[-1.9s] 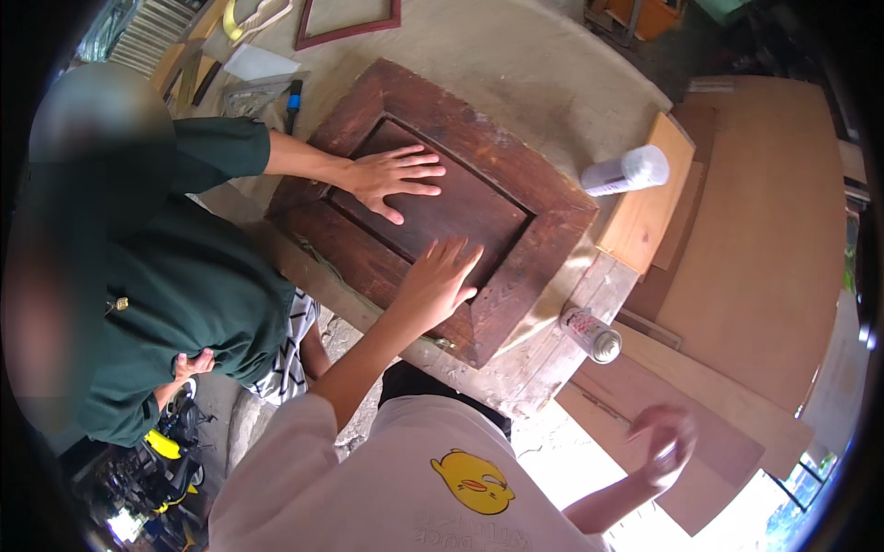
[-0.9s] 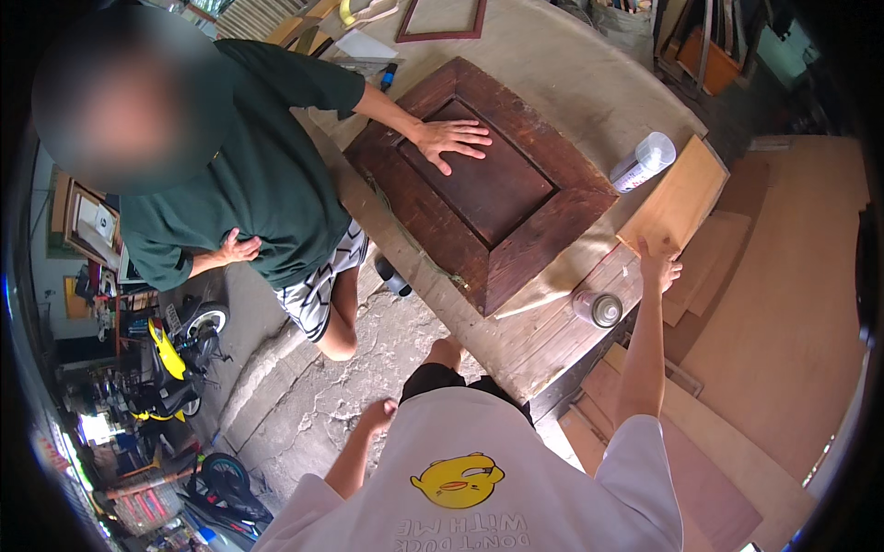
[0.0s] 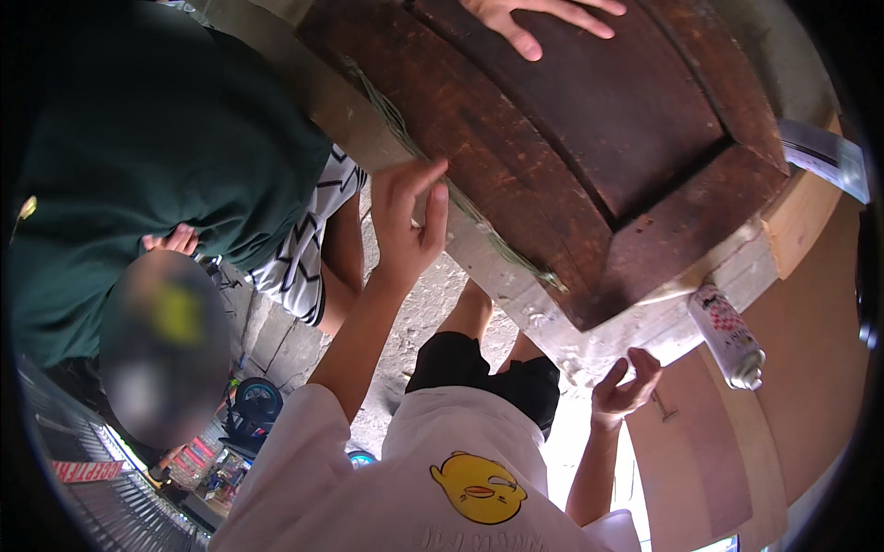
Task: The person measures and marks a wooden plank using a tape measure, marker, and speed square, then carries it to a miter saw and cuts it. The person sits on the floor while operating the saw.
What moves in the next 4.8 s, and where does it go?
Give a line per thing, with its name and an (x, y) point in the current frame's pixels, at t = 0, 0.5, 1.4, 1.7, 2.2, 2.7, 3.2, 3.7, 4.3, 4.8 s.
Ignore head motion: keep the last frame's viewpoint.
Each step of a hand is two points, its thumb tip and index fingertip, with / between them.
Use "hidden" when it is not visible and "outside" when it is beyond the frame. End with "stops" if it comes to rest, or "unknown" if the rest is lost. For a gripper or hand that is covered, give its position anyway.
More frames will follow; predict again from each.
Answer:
left hand: (442, 186)/(442, 166) (443, 164)/(423, 126) (452, 168)/(439, 135) (492, 90)/(502, 64) (485, 82)/(503, 64) (520, 89)/(506, 64) (519, 79)/(527, 50) (551, 85)/(573, 55) (558, 127)/(627, 65) (539, 128)/(609, 58)
right hand: (627, 357)/(632, 351) (672, 249)/(684, 227) (656, 212)/(671, 187) (657, 211)/(668, 185) (654, 209)/(666, 185) (647, 179)/(688, 143) (645, 182)/(682, 142) (639, 182)/(678, 136) (629, 180)/(678, 147) (599, 392)/(603, 396)

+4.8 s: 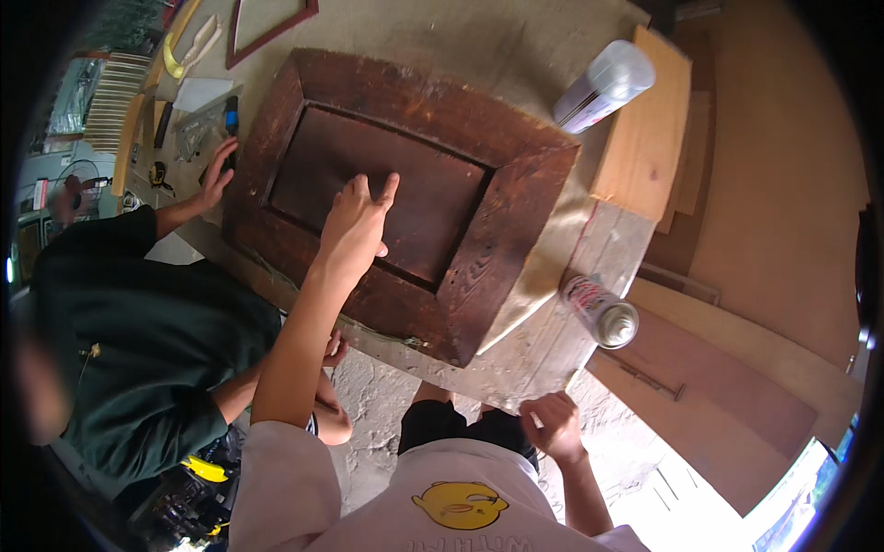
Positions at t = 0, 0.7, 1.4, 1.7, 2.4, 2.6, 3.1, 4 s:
light wooden plank with a knot: (648, 131) (648, 131) (630, 110) (645, 114) (801, 438) (654, 542) outside outside
left hand: (375, 249)/(394, 176) (412, 430)/(405, 423) (432, 463)/(433, 459) (423, 455)/(425, 451) (429, 450)/(428, 436) (446, 523)/(441, 504) outside/(326, 545) outside
right hand: (524, 410)/(527, 411) (602, 177)/(664, 180) (628, 144)/(628, 146) (642, 141)/(632, 144) (707, 455)/(719, 444) (594, 520)/(617, 504) (392, 508)/(393, 505) outside

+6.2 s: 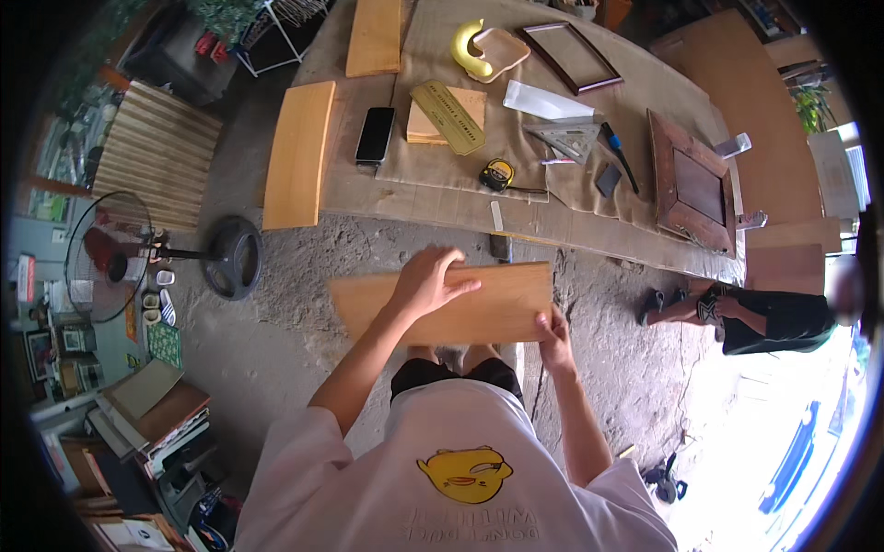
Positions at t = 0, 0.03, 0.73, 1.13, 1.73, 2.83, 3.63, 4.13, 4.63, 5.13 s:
light wooden plank with a knot: (449, 306) (456, 300) (491, 243) (491, 248) stops
yellow and black tape measure: (497, 174) (497, 174) (497, 174) (497, 173) (505, 116) (505, 116) (466, 147) (491, 225) (401, 183) (394, 180)
marker pen: (558, 161) (558, 161) (558, 161) (558, 161) hidden (633, 213) (580, 206) (543, 243) (606, 235) (594, 236)
small clear pen cap: hidden hidden (548, 155) (548, 155) hidden (620, 191) (575, 188) (541, 222) (622, 214) hidden
left hand: (472, 287)/(450, 268) (476, 273)/(458, 251) (411, 241)/(407, 247) (409, 243)/(418, 236) (414, 248)/(416, 253) (533, 140)/(536, 116) (468, 129)/(462, 113) (523, 231)/(476, 203) (429, 182)/(397, 162) (422, 179)/(389, 161)
right hand: (540, 316)/(531, 305) (550, 309)/(540, 300) (572, 253)/(581, 254) (492, 190)/(506, 156) (541, 148)/(542, 140) (633, 202)/(624, 194) (559, 195)/(554, 193) (516, 236)/(522, 219) (596, 224)/(599, 220) (596, 214)/(601, 210)

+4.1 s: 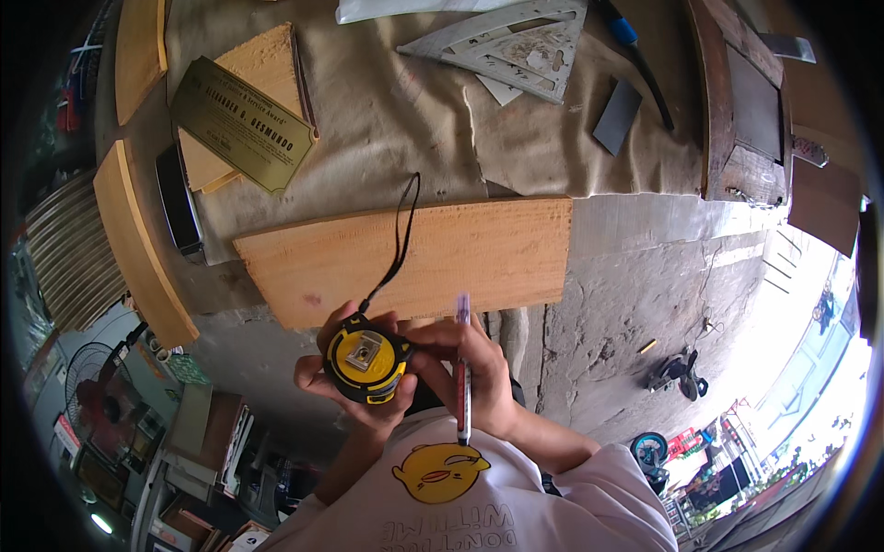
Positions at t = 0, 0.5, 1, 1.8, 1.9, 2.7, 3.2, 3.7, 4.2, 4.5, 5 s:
yellow and black tape measure: (365, 362) (233, 282) (228, 266) (228, 263) (227, 263) (230, 263) (234, 262) stops
marker pen: (463, 384) (605, 240) (580, 252) (542, 140) (552, 130) (436, 264) (417, 263) stops
small clear pen cap: (463, 306) (640, 203) hidden hidden hidden (526, 149) stops
left hand: (418, 377)/(320, 346) (263, 263)/(205, 269) (259, 248)/(203, 254) (257, 240)/(204, 253) (257, 239)/(204, 252) (263, 240)/(205, 255) stops
right hand: (415, 360)/(417, 332) (588, 215)/(594, 206) (587, 208)/(597, 190) (550, 161)/(534, 145) (555, 153)/(540, 139) (427, 253)/(439, 238) (398, 238)/(399, 228) (396, 238)/(390, 236) stops

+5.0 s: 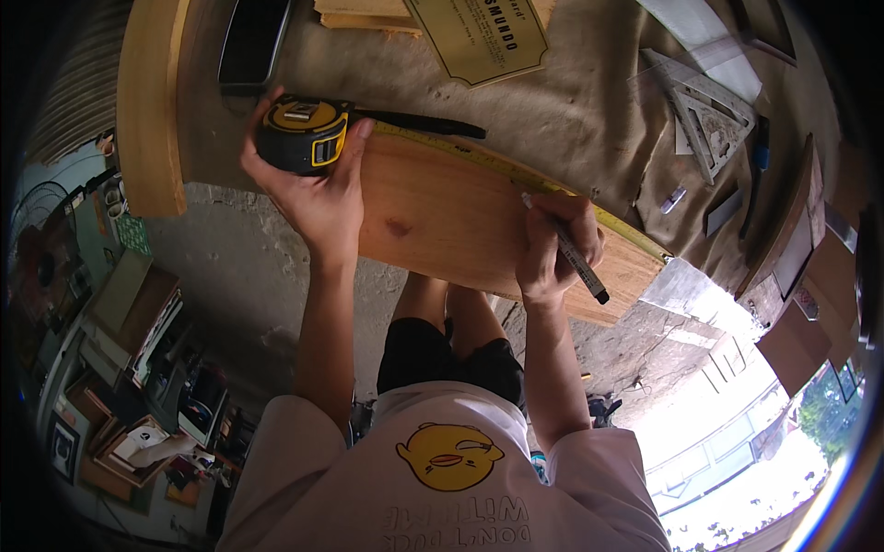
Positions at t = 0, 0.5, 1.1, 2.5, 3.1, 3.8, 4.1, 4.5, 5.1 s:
yellow and black tape measure: (304, 132) (304, 133) (304, 134) (299, 218) (300, 214) (301, 211) (292, 224) (266, 260) (682, 128)
marker pen: (569, 248) (569, 250) (569, 252) (524, 330) (520, 318) (524, 317) (733, 351) (696, 193) (693, 202)
small clear pen cap: (673, 200) (673, 200) (673, 200) (673, 200) (673, 200) (673, 200) (673, 200) (673, 200) (669, 289)
left hand: (369, 124)/(268, 106) (373, 125)/(269, 105) (371, 126)/(268, 107) (348, 211)/(266, 190) (350, 205)/(267, 185) (349, 203)/(267, 181) (337, 217)/(260, 198) (325, 264)/(218, 223) (658, 134)/(705, 104)
right hand: (542, 209)/(536, 202) (543, 207)/(538, 202) (539, 212)/(534, 204) (503, 292)/(504, 285) (492, 277)/(494, 274) (502, 278)/(502, 275) (754, 322)/(749, 276) (687, 189)/(692, 180) (677, 199)/(694, 196)

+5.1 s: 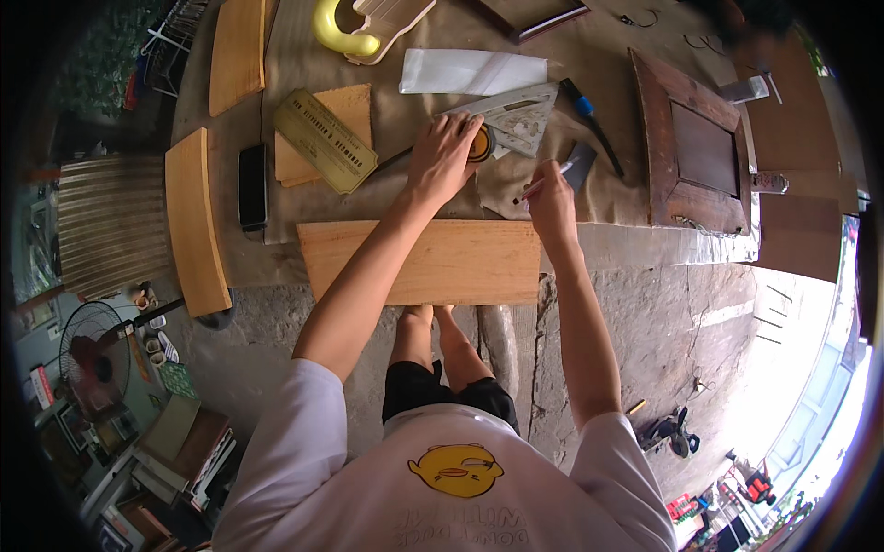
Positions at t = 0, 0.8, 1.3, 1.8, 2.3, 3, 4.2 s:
marker pen: (547, 181) (659, 408) (604, 397) (556, 375) (564, 143) (584, 168) (388, 377)
small clear pen cap: (520, 238) (529, 329) (526, 358) (489, 354) hidden hidden hidden
metal triangular speed square: (517, 116) (517, 116) (517, 116) (517, 116) (517, 116) (604, 66) (352, 319)
left hand: (476, 157)/(477, 120) (526, 361)/(534, 351) (523, 391)/(523, 381) (477, 356)/(485, 374) (324, 214)/(324, 224) (331, 200)/(350, 225) (298, 284)/(356, 286)
right hand: (536, 187)/(542, 177) (676, 391)/(644, 375) (571, 384)/(566, 383) (498, 347)/(466, 336) (546, 145)/(555, 157) (604, 175)/(620, 146) (358, 367)/(366, 361)

